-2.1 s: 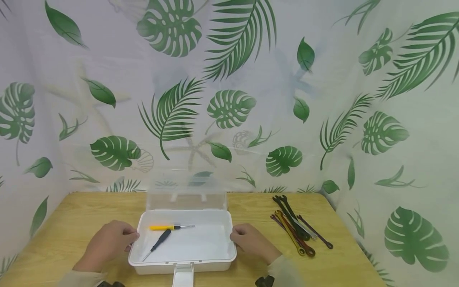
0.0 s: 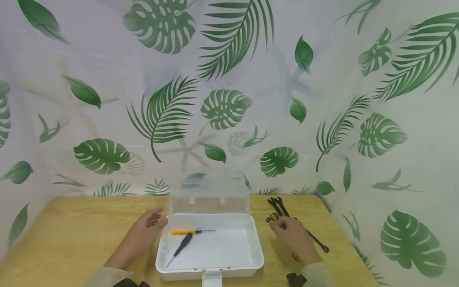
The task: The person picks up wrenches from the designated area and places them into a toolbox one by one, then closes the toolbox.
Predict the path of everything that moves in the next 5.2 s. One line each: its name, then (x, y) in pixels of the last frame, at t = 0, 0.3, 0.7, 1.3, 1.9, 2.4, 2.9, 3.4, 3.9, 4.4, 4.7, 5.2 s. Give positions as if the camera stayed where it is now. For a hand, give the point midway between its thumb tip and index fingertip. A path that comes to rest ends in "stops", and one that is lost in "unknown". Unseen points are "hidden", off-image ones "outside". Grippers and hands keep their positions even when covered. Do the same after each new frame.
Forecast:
large black wrench: (279, 213) (279, 213) (285, 219) (285, 219) (286, 219) (289, 217) (288, 216) (290, 217) (288, 201) (275, 191) (266, 195) (253, 206)
left hand: (178, 206) (180, 212) (180, 214) (180, 213) (182, 216) (180, 222) (180, 214) stops
right hand: (277, 223) (295, 226) (295, 228) (294, 228) (296, 228) (298, 221) (297, 221) (298, 220) (298, 206) (290, 200) (282, 202) (271, 210)

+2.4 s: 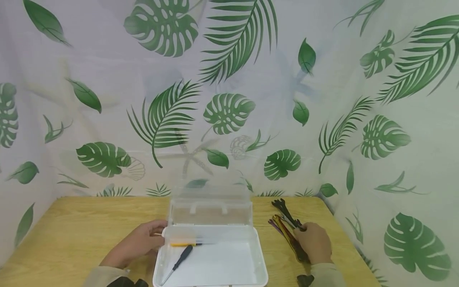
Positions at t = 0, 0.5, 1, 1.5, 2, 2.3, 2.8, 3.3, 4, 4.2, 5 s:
large black wrench: (291, 219) (291, 219) (293, 219) (290, 203) (277, 193) (268, 197) (255, 208) (248, 213) (235, 226) (233, 230) (217, 236)
right hand: (300, 223) (299, 223) (300, 222) (300, 208) (292, 202) (285, 204) (273, 212) (269, 215) (258, 221) (255, 223) (243, 226)

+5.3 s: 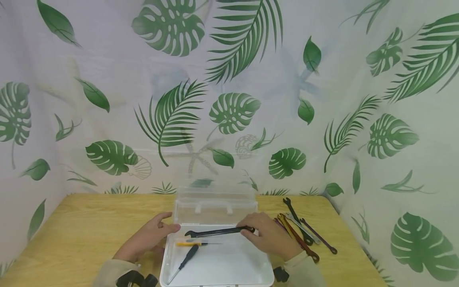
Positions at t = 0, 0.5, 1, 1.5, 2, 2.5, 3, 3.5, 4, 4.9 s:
right hand: (245, 222) (244, 221) (253, 220) (266, 211) (268, 211) (270, 212) (270, 215) (287, 216) (315, 233) (316, 236)

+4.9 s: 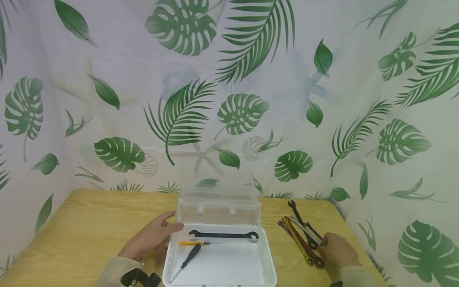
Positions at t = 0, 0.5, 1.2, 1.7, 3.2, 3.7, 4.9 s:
silver wrench: (306, 230) (306, 228) (305, 221) (298, 221) (283, 195) (254, 219) (246, 229)
right hand: (321, 240) (319, 235) (313, 219) (304, 221) (293, 201) (271, 217) (263, 223)

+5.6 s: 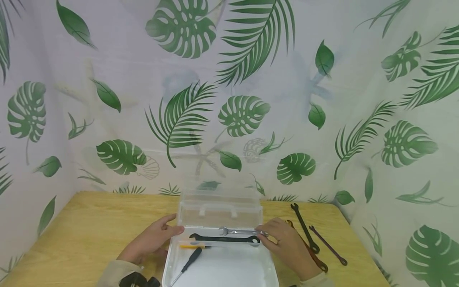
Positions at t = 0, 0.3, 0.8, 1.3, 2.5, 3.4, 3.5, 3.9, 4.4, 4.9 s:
silver wrench: (244, 232) (242, 232) (228, 231) (224, 230) stops
right hand: (261, 226) (258, 227) (247, 226) (243, 225) (276, 214) (274, 216) (274, 216) (273, 217) (273, 217) (276, 214)

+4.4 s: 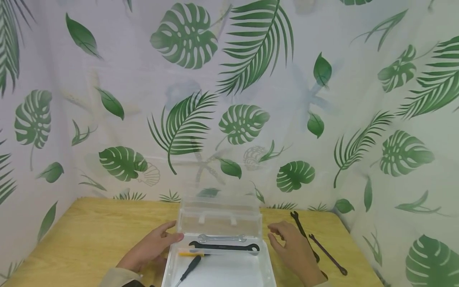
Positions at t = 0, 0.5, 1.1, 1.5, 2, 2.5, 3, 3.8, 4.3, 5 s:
gold wrench: (300, 251) (300, 251) (300, 251) (300, 251) (299, 250) (299, 249) (296, 243) (291, 240) (290, 239) (290, 226)
right hand: (273, 224) (276, 221) (301, 225) (306, 252) (309, 258) (308, 256) (303, 242) (300, 243) (299, 242) (298, 229)

